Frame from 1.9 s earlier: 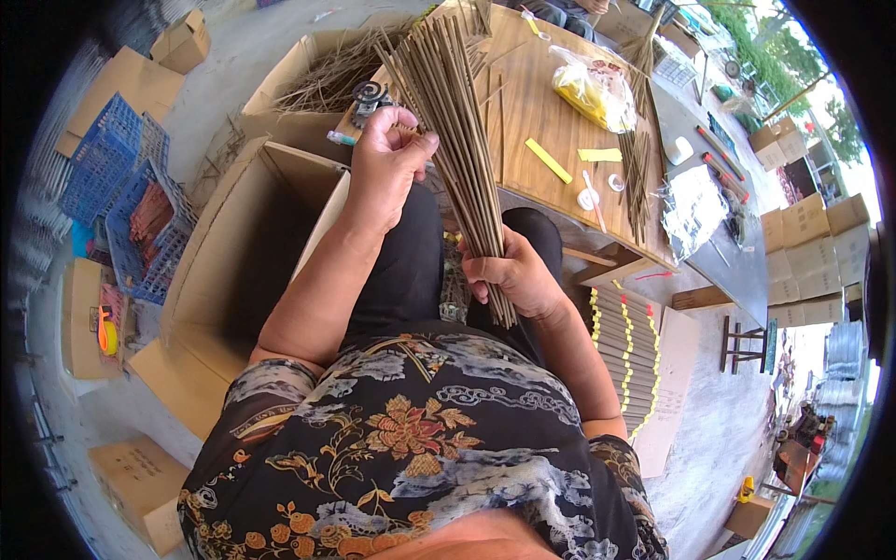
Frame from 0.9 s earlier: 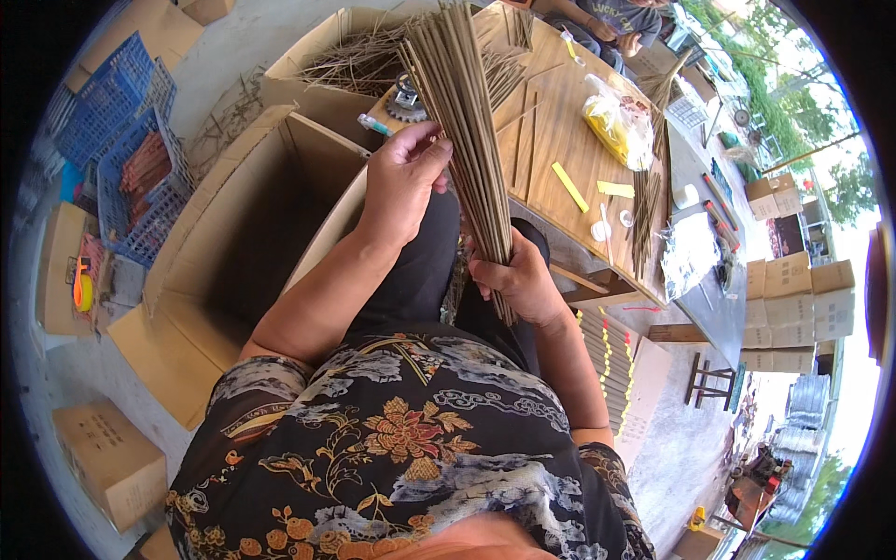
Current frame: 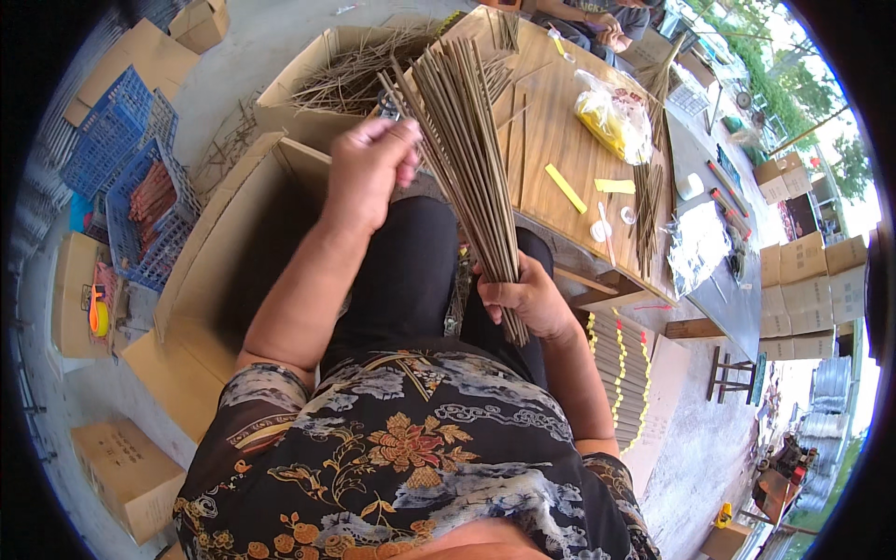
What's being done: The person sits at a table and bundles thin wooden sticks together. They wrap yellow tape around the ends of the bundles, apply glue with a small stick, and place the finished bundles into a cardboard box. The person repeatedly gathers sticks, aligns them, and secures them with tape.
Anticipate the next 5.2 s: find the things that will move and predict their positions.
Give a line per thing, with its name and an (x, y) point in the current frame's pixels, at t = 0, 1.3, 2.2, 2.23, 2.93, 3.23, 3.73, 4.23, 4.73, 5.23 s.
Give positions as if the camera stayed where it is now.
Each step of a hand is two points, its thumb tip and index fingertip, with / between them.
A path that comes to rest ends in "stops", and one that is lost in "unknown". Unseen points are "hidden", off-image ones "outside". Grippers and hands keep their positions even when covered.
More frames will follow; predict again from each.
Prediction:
large bundle of thin wooden sticks: (476, 189) (431, 141) (526, 52) (529, 55) (546, 75) (531, 73) (517, 73) (518, 75) (521, 81) (501, 130)
left hand: (409, 119)/(417, 133) (427, 73)/(426, 63) (568, 65)/(554, 35) (574, 72)/(559, 40) (586, 92)/(581, 76) (570, 85)/(556, 54) (565, 80)/(548, 47) (569, 92)/(549, 60) (568, 88)/(560, 65) (521, 78)/(513, 70)
right hand: (484, 294)/(483, 274) (525, 168)/(527, 166) (514, 132)/(534, 102) (510, 130)/(532, 102) (510, 131)/(521, 115) (504, 133)/(513, 119) (503, 139)/(514, 134) (501, 141)/(515, 123) (496, 144)/(508, 128) (489, 204)/(494, 199)

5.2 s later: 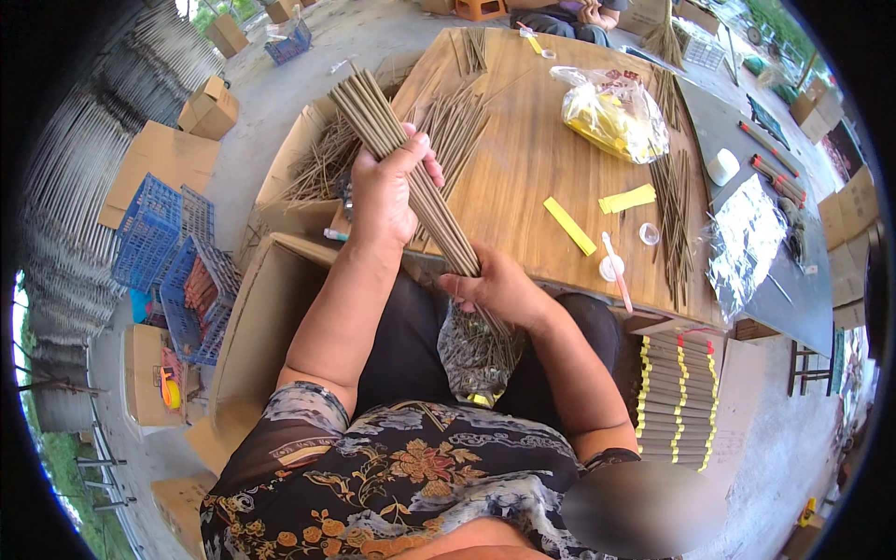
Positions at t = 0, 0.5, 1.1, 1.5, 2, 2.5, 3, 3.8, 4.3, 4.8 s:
large bundle of thin wooden sticks: (428, 206) (453, 326) (448, 345) (447, 345) (451, 344) (471, 327) (472, 318) (467, 321) (499, 328) (521, 322)
left hand: (424, 138)/(417, 129) (434, 275)/(451, 243) (386, 280)/(347, 225) (377, 268)/(365, 245) (381, 260)/(376, 254) (189, 162)/(198, 155) (261, 118)/(258, 100) (415, 204)/(414, 177) (316, 68)/(333, 65) (740, 228)/(753, 218)
right hand: (444, 289)/(453, 278) (488, 412)/(474, 393) (481, 436)/(469, 416) (477, 436)/(466, 415) (478, 432)/(470, 412) (494, 417)/(483, 396) (486, 403)/(481, 382) (484, 415)/(478, 391) (510, 415)/(505, 391) (523, 402)/(518, 382)

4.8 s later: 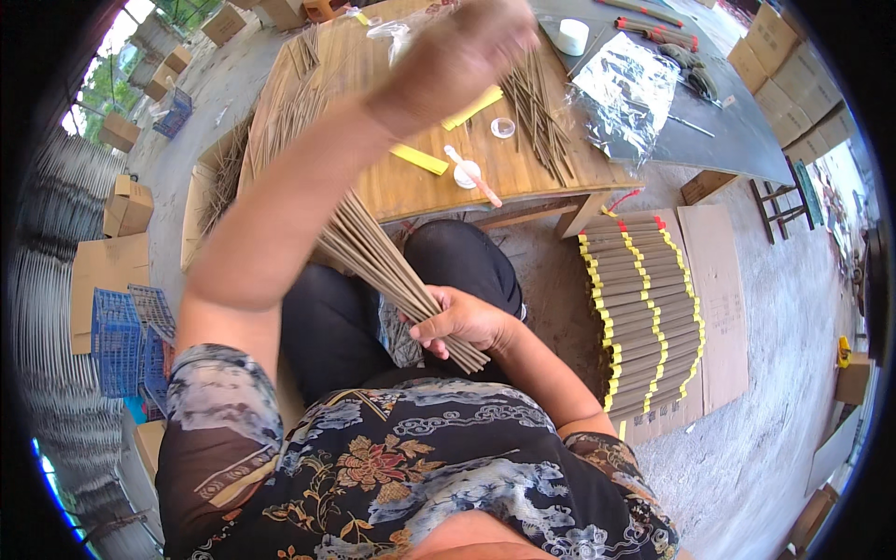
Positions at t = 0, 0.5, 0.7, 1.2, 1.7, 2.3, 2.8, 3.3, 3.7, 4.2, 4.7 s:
large bundle of thin wooden sticks: (381, 263) (394, 255) (398, 269) (294, 271) (264, 120) (273, 117) (253, 144) (256, 141) (255, 140) (253, 141) (245, 158)
left hand: (521, 53)/(526, 34) (569, 162)/(586, 137) (511, 218)/(533, 185) (241, 226)/(270, 187) (266, 121)/(259, 83) (279, 114)/(265, 89) (268, 101)/(264, 103) (270, 94)/(267, 101) (268, 92)/(270, 97) (259, 90)/(259, 94) (199, 106)/(203, 112)
right hand: (416, 338)/(408, 321) (426, 332)/(417, 316) (417, 325)/(412, 311) (344, 349)/(341, 329) (290, 186)/(292, 159) (295, 184)/(297, 158) (259, 76)/(231, 50) (218, 81)/(209, 74) (225, 75)/(219, 71) (283, 136)/(295, 104) (293, 224)/(303, 202)

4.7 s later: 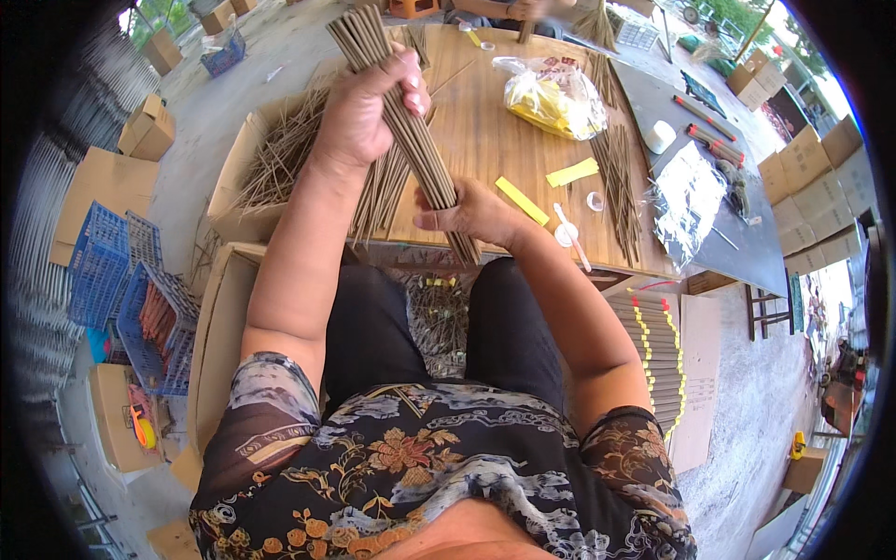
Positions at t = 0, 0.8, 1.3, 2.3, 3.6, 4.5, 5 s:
large bundle of thin wooden sticks: (412, 137) (411, 232) (418, 270) (423, 287) (411, 330) (400, 317) (392, 309)
single thin wooden stick: hidden hidden hidden hidden hidden (418, 307) (406, 291)
left hand: (411, 56)/(406, 65) (417, 196)/(418, 179) (388, 250)/(428, 199) (390, 271)/(431, 208) (395, 273)/(401, 259) (386, 268)/(400, 265) (377, 266)/(384, 252)
right hand: (420, 224)/(425, 204) (417, 311)/(422, 293) (457, 291)/(427, 305) (456, 321)/(431, 314) (447, 359)/(426, 368) (426, 325)/(431, 323) (417, 313)/(422, 309)

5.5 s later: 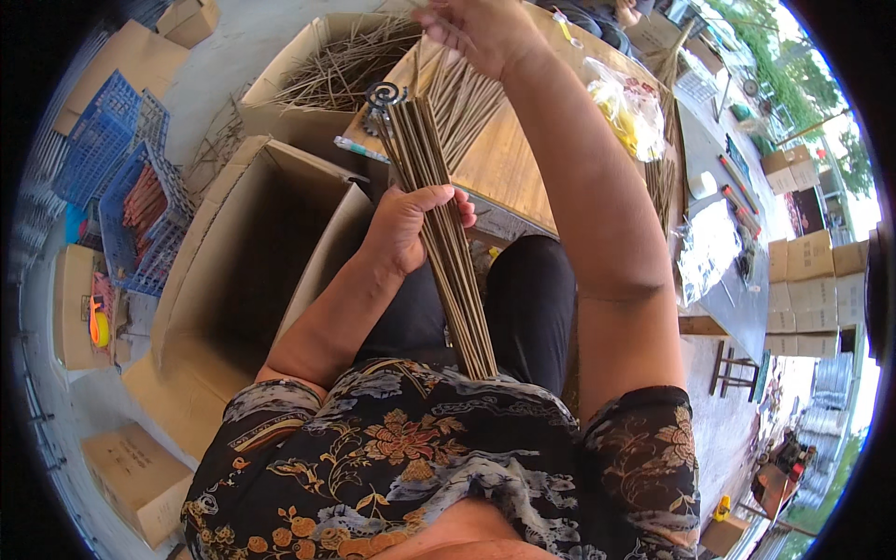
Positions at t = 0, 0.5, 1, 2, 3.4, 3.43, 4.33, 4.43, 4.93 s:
large bundle of thin wooden sticks: (442, 235) (450, 226) (489, 251) (491, 265) stops
left hand: (448, 189)/(452, 181) (451, 174)/(458, 165) (482, 222)/(500, 199) (486, 220)/(496, 206) (487, 221)/(494, 203) (487, 221)/(494, 203) (482, 218)/(490, 200) stops
right hand: outside/(425, 1) (469, 260)/(445, 265) (500, 294)/(474, 288) (511, 298)/(483, 289) (511, 302)/(486, 286) (511, 302)/(486, 286) (506, 301)/(483, 289) stops

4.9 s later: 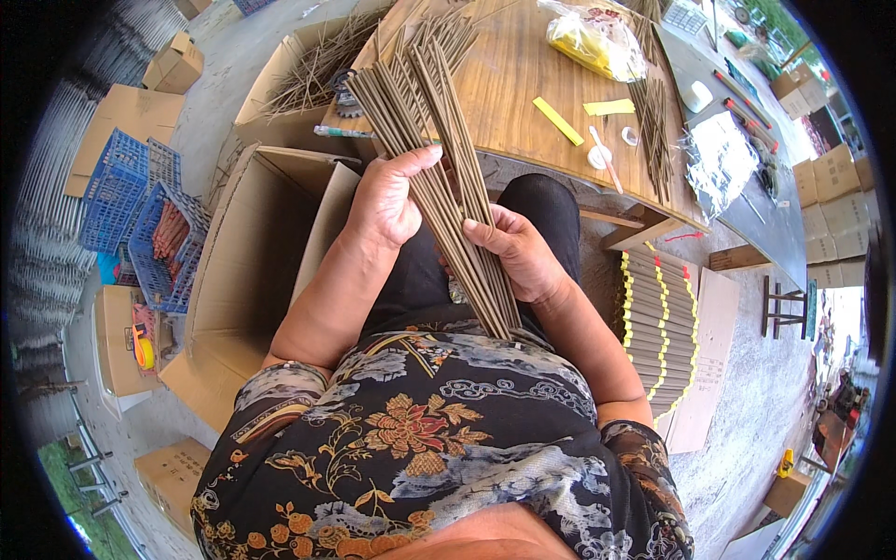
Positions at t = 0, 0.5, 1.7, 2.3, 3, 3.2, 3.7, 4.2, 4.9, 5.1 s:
large bundle of thin wooden sticks: (448, 193) (450, 199) (449, 200) (449, 197) (445, 191) (440, 189) (422, 187) (398, 175) (407, 142) (427, 145)
small bunch of thin wooden sticks: hidden hidden hidden hidden hidden (473, 179) (463, 162) (480, 101) (446, 80) (446, 80)
left hand: (432, 149)/(438, 131) (432, 153)/(436, 144) (432, 152)/(438, 141) (418, 163)/(437, 145) (429, 151)/(437, 140) (425, 152)/(432, 139) (410, 144)/(424, 146) (384, 126)/(383, 137) (399, 93)/(400, 106) (427, 91)/(429, 93)
right hand: (471, 223)/(454, 221) (467, 224)/(456, 222) (466, 228)/(454, 224) (471, 222)/(452, 223) (467, 213)/(449, 214) (465, 209)/(452, 207) (458, 188)/(451, 193) (464, 104)/(467, 112) (436, 159)/(429, 171) (431, 205)/(443, 208)

